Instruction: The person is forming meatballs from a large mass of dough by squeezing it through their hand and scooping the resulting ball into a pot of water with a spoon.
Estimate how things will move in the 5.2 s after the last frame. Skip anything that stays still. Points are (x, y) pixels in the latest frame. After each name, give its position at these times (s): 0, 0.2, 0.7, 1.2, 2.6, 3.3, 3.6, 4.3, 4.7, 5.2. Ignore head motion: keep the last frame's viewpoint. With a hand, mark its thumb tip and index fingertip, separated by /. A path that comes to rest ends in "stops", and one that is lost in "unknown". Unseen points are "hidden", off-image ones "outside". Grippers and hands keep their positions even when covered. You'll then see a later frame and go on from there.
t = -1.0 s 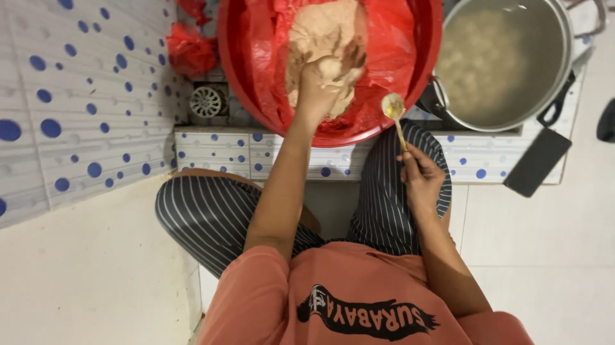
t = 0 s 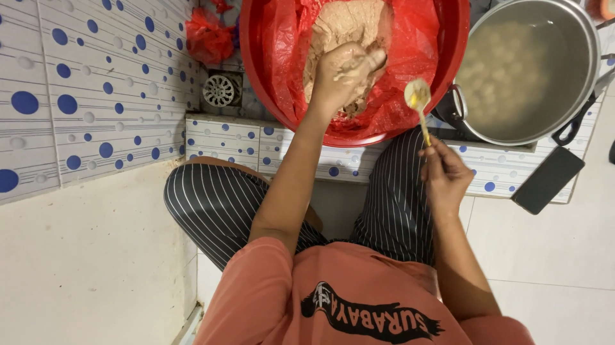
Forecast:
metal spoon with yellow handle: (422, 117) (419, 85) (372, 73) (446, 94) (412, 129) (411, 120) (415, 119) (419, 116) (425, 100) (388, 68)
beige dough meatball: (354, 64) (355, 63) (351, 61) (435, 68) hidden hidden hidden hidden hidden hidden
beige dough meatball: hidden hidden hidden hidden hidden (347, 60) (351, 68) (354, 65) (353, 63) (356, 70)
left hand: (371, 61)/(371, 66) (381, 78)/(372, 57) (369, 70)/(373, 64) (335, 97)/(337, 80) (366, 69)/(352, 68) (370, 66)/(356, 45) (382, 73)/(375, 62) (376, 75)/(376, 59) (364, 65)/(360, 77) (382, 84)/(372, 74)
right hand: (430, 148)/(431, 136) (436, 120)/(434, 105) (401, 106)/(389, 84) (462, 121)/(461, 111) (422, 155)/(422, 144) (421, 150)/(421, 138) (424, 148)/(424, 137) (427, 145)/(427, 134) (437, 133)/(436, 120) (430, 112)/(411, 91)

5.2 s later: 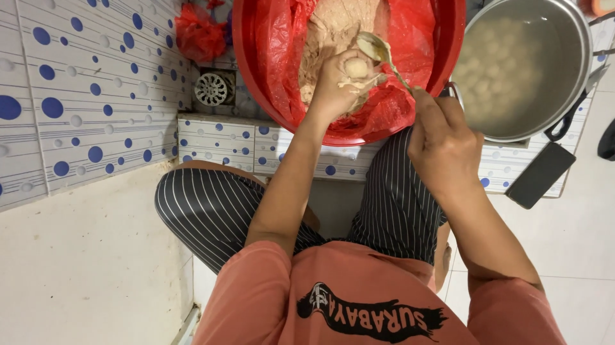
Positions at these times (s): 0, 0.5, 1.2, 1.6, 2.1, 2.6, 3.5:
metal spoon with yellow handle: (392, 67) (380, 97) (549, 77) (427, 125) (420, 129) (415, 130) (414, 127)
beige dough meatball: (357, 68) (360, 78) (527, 85) (527, 85) hidden hidden hidden
left hand: (383, 82)/(373, 72) (357, 86)/(359, 79) (321, 90)/(318, 86) (345, 51)/(348, 61) (366, 75)/(355, 69) (374, 85)/(362, 64) (388, 84)/(377, 61)
right hand: (434, 111)/(415, 91) (399, 114)/(395, 110) (541, 103)/(544, 94) (435, 152)/(434, 144) (424, 154)/(426, 142) (421, 154)/(422, 143) (422, 156)/(422, 145)

